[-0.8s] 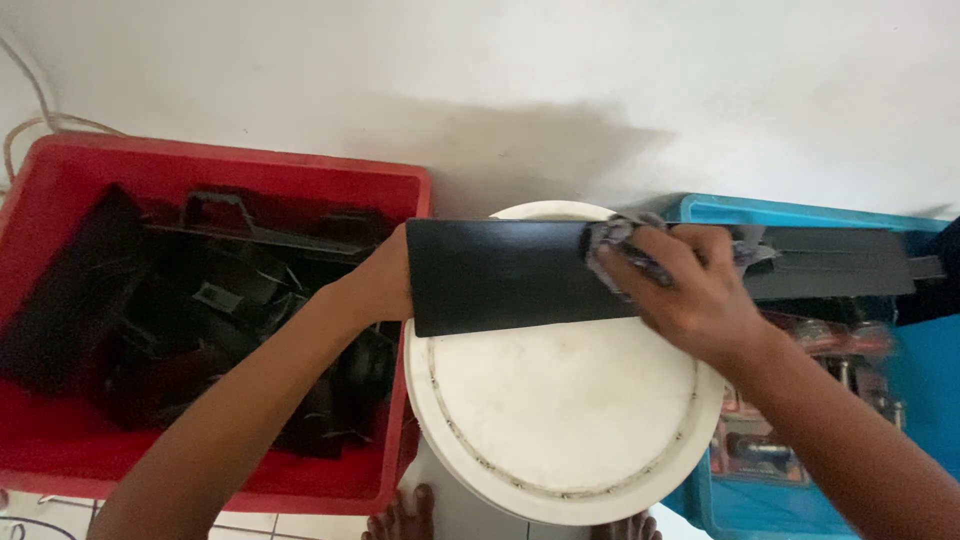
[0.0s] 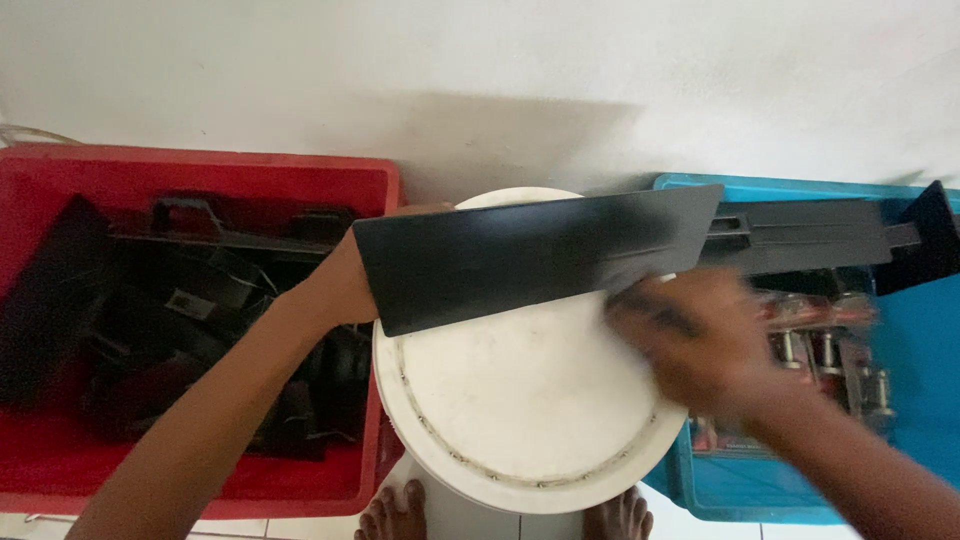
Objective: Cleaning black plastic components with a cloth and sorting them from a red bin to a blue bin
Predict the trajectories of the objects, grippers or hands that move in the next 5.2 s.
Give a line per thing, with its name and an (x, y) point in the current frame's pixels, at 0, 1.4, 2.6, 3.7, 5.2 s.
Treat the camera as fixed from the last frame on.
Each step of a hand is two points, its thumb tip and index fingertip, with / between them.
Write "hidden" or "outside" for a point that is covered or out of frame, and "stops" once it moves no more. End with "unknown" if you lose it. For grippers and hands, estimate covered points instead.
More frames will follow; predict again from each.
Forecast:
black plastic trowel: (537, 258) (517, 258) (525, 258) (664, 276) (747, 355)
dark patterned cloth: (648, 305) (552, 368) stops
left hand: (448, 287)/(465, 211) (416, 282)/(420, 249) (413, 279)/(452, 244) (545, 274)/(568, 223) (714, 355)/(703, 354)
right hand: (619, 317)/(639, 339) (644, 228)/(637, 185) (603, 300)/(607, 261) (704, 287)/(700, 248) (771, 385)/(758, 351)

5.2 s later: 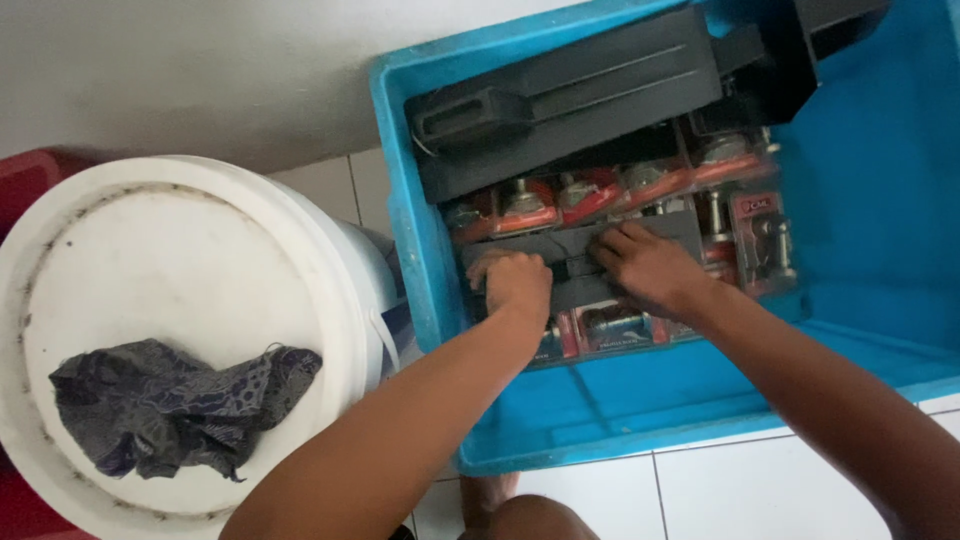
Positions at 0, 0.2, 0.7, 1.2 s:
black plastic trowel: (582, 267) (579, 270) (570, 274) (471, 329)
left hand: (528, 283)/(517, 284) (524, 285)/(513, 289) (519, 265)/(508, 275) (365, 211)/(340, 131)
right hand: (620, 293)/(600, 257) (612, 280)/(593, 259) (601, 292)/(588, 258) (435, 239)/(412, 215)

